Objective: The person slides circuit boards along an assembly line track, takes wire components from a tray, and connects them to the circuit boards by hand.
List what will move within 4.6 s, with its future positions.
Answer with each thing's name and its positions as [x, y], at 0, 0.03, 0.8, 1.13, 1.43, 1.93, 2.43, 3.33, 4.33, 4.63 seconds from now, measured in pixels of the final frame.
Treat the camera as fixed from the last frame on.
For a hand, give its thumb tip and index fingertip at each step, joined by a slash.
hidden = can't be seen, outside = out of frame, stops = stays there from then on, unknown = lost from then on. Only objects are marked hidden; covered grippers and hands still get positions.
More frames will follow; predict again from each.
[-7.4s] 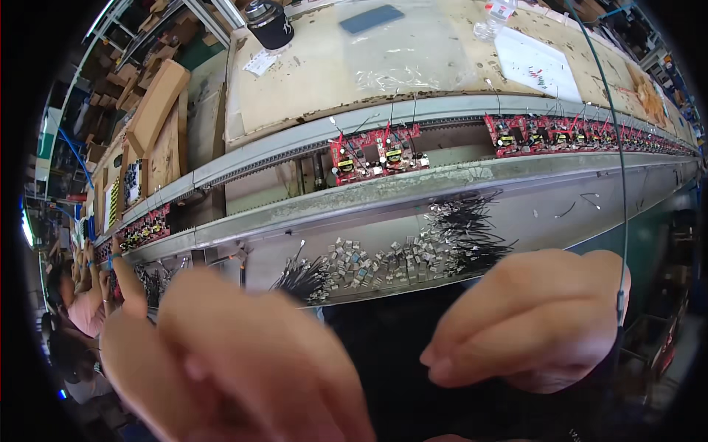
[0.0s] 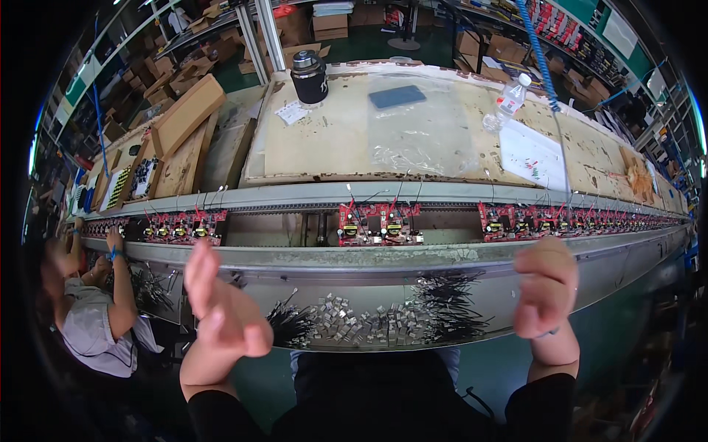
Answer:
red circuit board panel: [379, 224] [379, 224] [379, 224] [379, 224] [379, 224] [379, 224] [414, 222] [443, 219] [431, 225] [433, 223]
left hand: [234, 362]/[181, 348] [270, 313]/[237, 282] [329, 268]/[329, 264] [331, 273]/[330, 269] [331, 269]/[332, 264] [343, 279]/[348, 263] [322, 267]/[323, 252] [305, 257]/[311, 247] [386, 245]/[383, 246] [384, 245]/[381, 244]
right hand: [545, 327]/[551, 309] [501, 291]/[500, 276] [445, 261]/[434, 251] [445, 262]/[435, 251] [447, 256]/[435, 248] [398, 295]/[384, 282] [360, 281]/[360, 251] [393, 273]/[397, 253] [507, 312]/[507, 304] [507, 310]/[507, 305]

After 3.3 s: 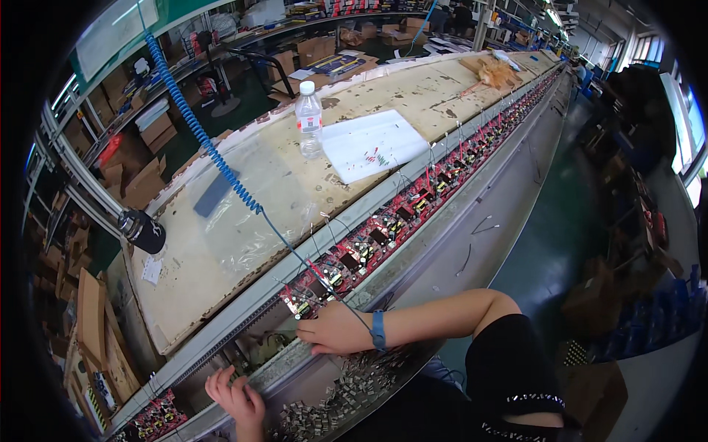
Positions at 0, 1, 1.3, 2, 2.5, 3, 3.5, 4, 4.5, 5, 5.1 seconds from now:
red circuit board panel: [312, 288] [314, 291] [314, 288] [317, 287] [332, 275] [393, 221] [428, 187] [440, 180] stops
red circuit board panel: [158, 418] [158, 418] [158, 418] [158, 418] [158, 418] [158, 418] [158, 418] [158, 418] [158, 418] [182, 397] [184, 399]
red circuit board panel: [129, 434] [129, 434] [129, 434] [129, 434] [129, 434] [129, 434] [129, 434] [129, 434] [129, 434] [157, 420] [157, 420]
long row of red circuit boards: [448, 177] [462, 165] [463, 164] [469, 159] [467, 158] [488, 138] [497, 128] stops
left hand: [245, 389]/[241, 380] [297, 327]/[296, 329] [296, 329]/[294, 328] [295, 331]/[291, 332] [315, 314]/[305, 317] [383, 255]/[372, 258] [426, 214]/[415, 217] [372, 274]/[370, 261] [183, 410]/[173, 404] [141, 424]/[142, 423] [141, 421]/[144, 421]
right hand: [317, 352]/[305, 335] [443, 304]/[437, 298] [442, 303]/[438, 298] [441, 306]/[438, 302] [442, 307]/[439, 303] [439, 310]/[438, 307] [436, 313]/[435, 309] [445, 300]/[445, 301] [370, 291]/[363, 293] [337, 298]/[334, 297] [336, 299]/[335, 298]

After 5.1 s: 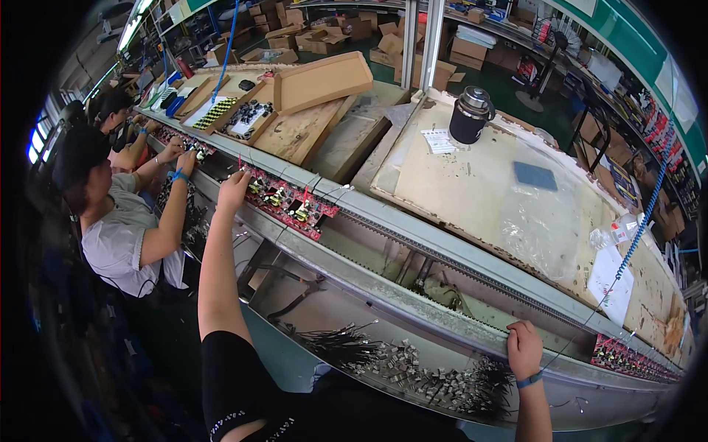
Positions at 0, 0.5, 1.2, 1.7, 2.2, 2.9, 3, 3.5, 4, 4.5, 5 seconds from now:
red circuit board panel: [306, 212] [325, 224] [440, 276] [483, 298] stops
red circuit board panel: [262, 190] [279, 200] [373, 244] [416, 265] [398, 258] stops
left hand: [248, 172]/[247, 173] [270, 180]/[264, 187] [374, 243]/[366, 236] [420, 282]/[411, 263] [399, 263]/[389, 253] [417, 275]/[417, 271] [415, 274]/[414, 271] [404, 260]/[410, 257] [386, 254]/[387, 252] [422, 300]/[431, 294] [421, 309]/[429, 303]

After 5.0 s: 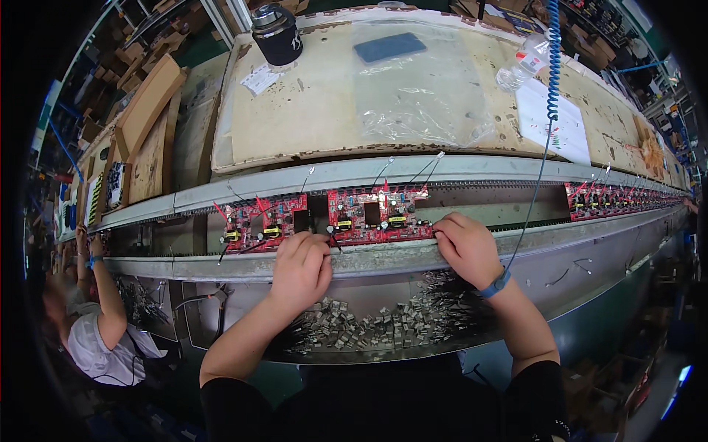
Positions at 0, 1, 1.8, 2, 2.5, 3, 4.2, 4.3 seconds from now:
left hand: [325, 259]/[325, 250] [323, 257]/[328, 229] [323, 200]/[352, 179] [330, 196]/[363, 179] [330, 197]/[365, 181] [317, 218]/[338, 201] [363, 316]/[368, 305] [364, 317]/[370, 304]
right hand: [441, 236]/[439, 231] [443, 232]/[441, 228] [441, 227]/[439, 224] [441, 228]/[439, 226] [441, 228]/[439, 225] [411, 287]/[402, 282] [455, 218]/[447, 205] [455, 217]/[447, 204]

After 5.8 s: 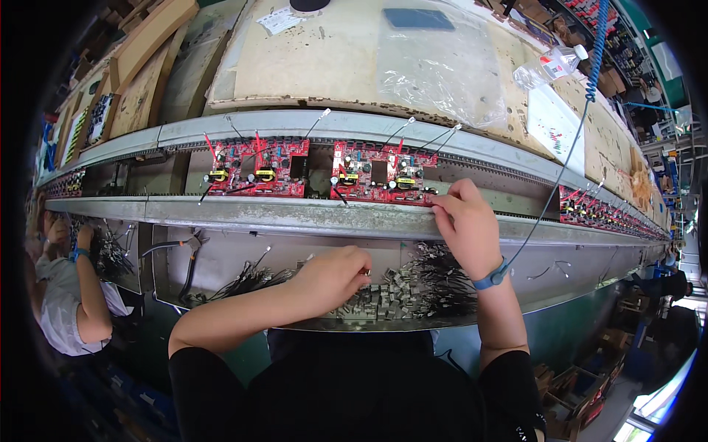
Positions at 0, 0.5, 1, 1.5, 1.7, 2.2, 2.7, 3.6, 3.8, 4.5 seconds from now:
small silver USB connector: [366, 272] [372, 266] [384, 194] [382, 194] [383, 193] [381, 196] stops
left hand: [360, 276]/[360, 268] [364, 257]/[381, 261] [367, 274]/[374, 271] [362, 284]/[375, 276] [363, 289]/[375, 279] [363, 291]/[374, 281] [357, 281]/[368, 273] [295, 182]/[302, 176] [310, 190]/[316, 176] [321, 200]/[324, 179]
right hand: [440, 206]/[439, 199] [376, 274]/[373, 261] [391, 202]/[387, 194] [392, 198]/[391, 193] [393, 199]/[391, 192] [387, 200]/[387, 196] [395, 209]/[381, 192] [436, 196]/[431, 185] [433, 198]/[430, 186] [430, 203]/[426, 190]

